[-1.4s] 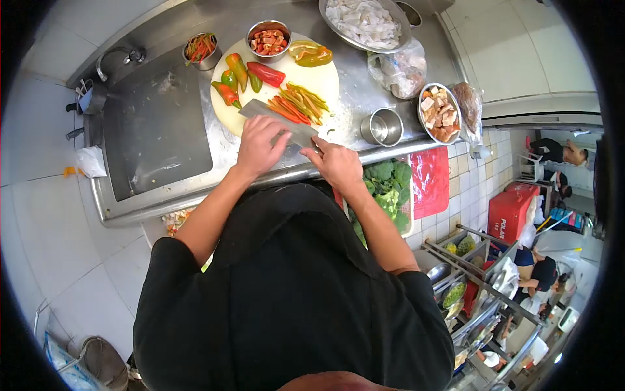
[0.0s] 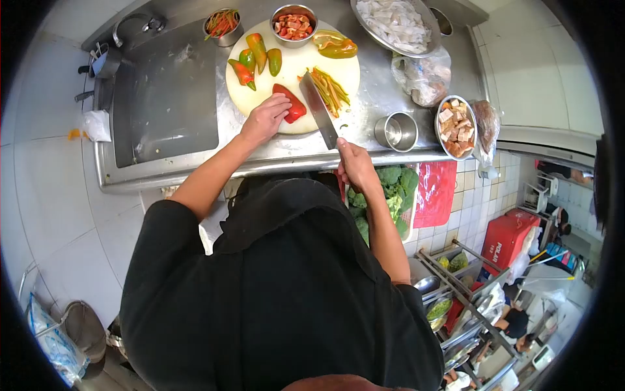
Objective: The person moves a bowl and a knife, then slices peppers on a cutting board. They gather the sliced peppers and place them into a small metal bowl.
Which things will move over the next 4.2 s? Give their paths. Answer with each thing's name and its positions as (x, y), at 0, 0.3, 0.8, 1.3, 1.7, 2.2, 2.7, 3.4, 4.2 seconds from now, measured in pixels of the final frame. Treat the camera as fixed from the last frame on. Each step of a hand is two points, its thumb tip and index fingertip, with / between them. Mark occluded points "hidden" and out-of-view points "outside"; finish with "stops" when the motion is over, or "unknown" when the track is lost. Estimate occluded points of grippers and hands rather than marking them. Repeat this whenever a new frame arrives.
steel cleaver with wooden handle: (320, 112) (317, 110) (312, 106) (313, 116) (308, 107) (308, 109) (298, 104) (296, 106) (293, 107)
right hand: (339, 138)/(336, 158) (334, 141)/(334, 154) (331, 129)/(331, 153) (333, 138)/(333, 152) (326, 134)/(326, 145) (328, 135)/(329, 150) (318, 129)/(322, 145) (312, 127)/(318, 144) (311, 130)/(315, 142)

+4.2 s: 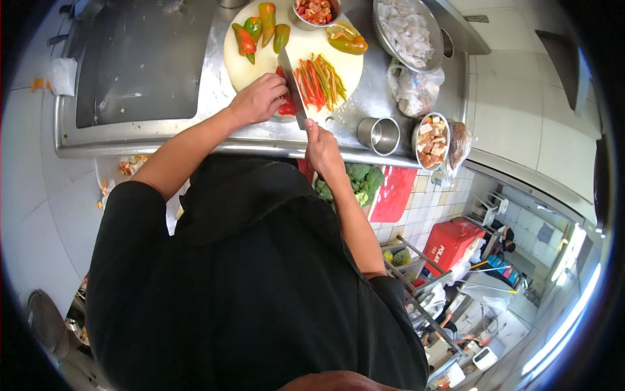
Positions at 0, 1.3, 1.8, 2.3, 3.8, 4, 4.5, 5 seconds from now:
steel cleaver with wooden handle: (293, 91) (292, 99) (287, 94) (292, 101) (300, 99) (299, 112) (342, 110) (387, 163)
left hand: (281, 101)/(286, 91) (278, 103)/(281, 96) (276, 106)/(279, 100) (278, 106)/(283, 99) (274, 104)/(273, 98) (296, 109)/(287, 102) (316, 68)/(317, 59) (324, 156)/(342, 132)
right hand: (310, 121)/(305, 132) (307, 131)/(304, 143) (302, 126)/(297, 137) (309, 136)/(304, 152) (313, 138)/(325, 131) (304, 146)/(320, 130) (357, 148)/(336, 172) (393, 202)/(365, 220)

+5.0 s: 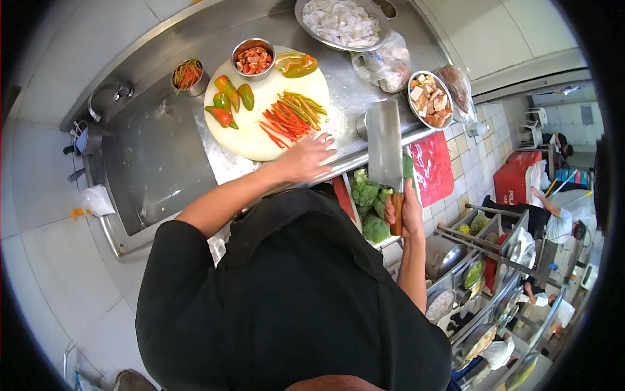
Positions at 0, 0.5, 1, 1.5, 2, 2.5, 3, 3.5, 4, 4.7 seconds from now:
steel cleaver with wooden handle: (385, 147) (363, 159) (326, 121) (314, 123) (307, 119) (299, 111) (297, 112) (297, 115) (299, 117) (300, 122)
left hand: (328, 171)/(333, 143) (283, 151)/(304, 107) (302, 141)/(286, 96) (300, 126)/(278, 100) (294, 117)/(282, 106) (292, 118)/(282, 107) (291, 118)/(280, 105) (291, 118)/(281, 106) (284, 119)/(279, 114) (285, 121)/(282, 115)
right hand: (410, 178)/(393, 208) (377, 188)/(365, 202) (329, 157)/(334, 156) (321, 159)/(323, 159) (327, 146)/(325, 158) (319, 135)/(321, 148) (317, 137)/(317, 147) (317, 137)/(318, 153) (320, 138)/(319, 156) (324, 149)/(324, 164)

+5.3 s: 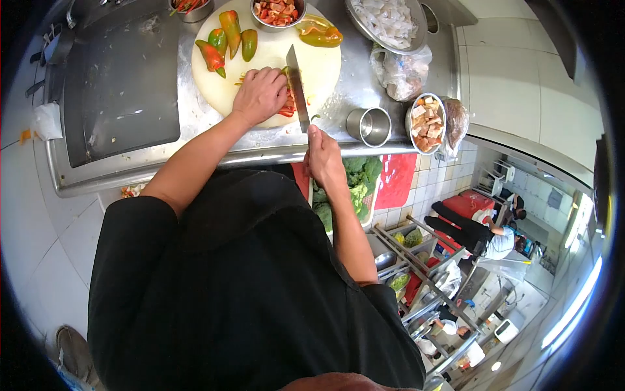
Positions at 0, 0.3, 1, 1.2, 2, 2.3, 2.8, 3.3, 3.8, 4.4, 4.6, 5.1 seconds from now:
steel cleaver with wooden handle: (298, 91) (296, 102) (288, 93) (292, 85) (295, 97) (290, 98) (290, 102) (289, 106) (290, 92) (287, 93) (290, 94) (285, 103)
left hand: (282, 89)/(282, 82) (282, 89)/(282, 81) (280, 88)/(279, 81) (281, 87)/(278, 80) (271, 111)/(271, 74) (273, 107)/(270, 73) (276, 93)/(268, 74) (276, 93)/(269, 75) (275, 92)/(267, 73) (275, 91)/(267, 74) (270, 86)/(263, 71) (269, 88)/(269, 82)
right hand: (314, 125)/(305, 138) (309, 138)/(304, 149) (299, 128)/(299, 133) (309, 116)/(303, 137) (311, 131)/(302, 152) (303, 134)/(293, 141) (306, 144)/(297, 152) (304, 147)/(297, 156) (304, 133)/(298, 142) (305, 122)/(298, 144) (308, 125)/(298, 147) (301, 141)/(294, 153)

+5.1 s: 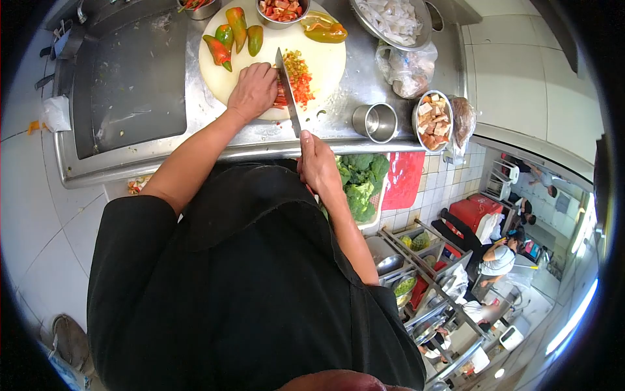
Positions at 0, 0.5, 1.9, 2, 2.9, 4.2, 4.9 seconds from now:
steel cleaver with wooden handle: (289, 95) (288, 86) (282, 86) (281, 96) (285, 90) (275, 96) (275, 86)
bunch of red and green pepper strips: (276, 91) (276, 92) (271, 93) (270, 95) (263, 91) (262, 101) (259, 91)
left hand: (274, 82)/(274, 75) (273, 83)/(273, 74) (269, 84)/(268, 75) (268, 84)/(267, 76) (267, 105)/(264, 74) (260, 90)/(263, 80) (263, 104)/(261, 78)
right hand: (305, 131)/(298, 145) (303, 122)/(297, 138) (298, 122)/(293, 138) (298, 133)/(293, 145) (303, 122)/(295, 146) (289, 133)/(285, 144) (292, 118)/(284, 138)

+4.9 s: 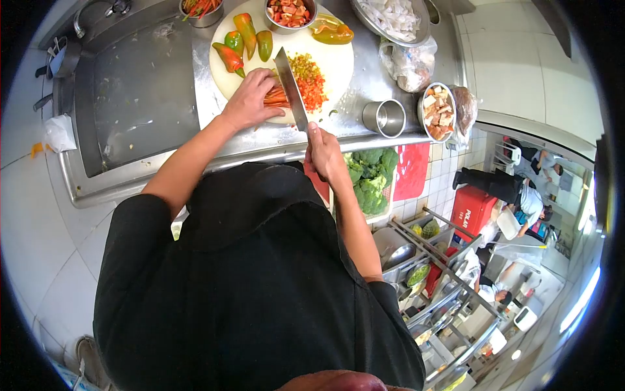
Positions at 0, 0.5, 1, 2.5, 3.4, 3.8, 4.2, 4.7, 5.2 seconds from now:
steel cleaver with wooden handle: (292, 91) (291, 93) (295, 93) (289, 94) (287, 97) (283, 98) (279, 97) (286, 94) (277, 92)
left hand: (280, 109)/(276, 84) (273, 103)/(272, 88) (274, 102)/(271, 92) (276, 100)/(274, 92) (266, 85)/(270, 78) (270, 97)/(270, 88) (272, 99)/(273, 90) (268, 95)/(265, 88) (267, 96)/(267, 88)
right hand: (312, 121)/(303, 140) (310, 129)/(305, 148) (313, 128)/(306, 149) (311, 125)/(304, 146) (305, 129)/(298, 150) (302, 134)/(298, 156) (293, 133)/(291, 140) (307, 127)/(303, 160) (291, 127)/(291, 135)

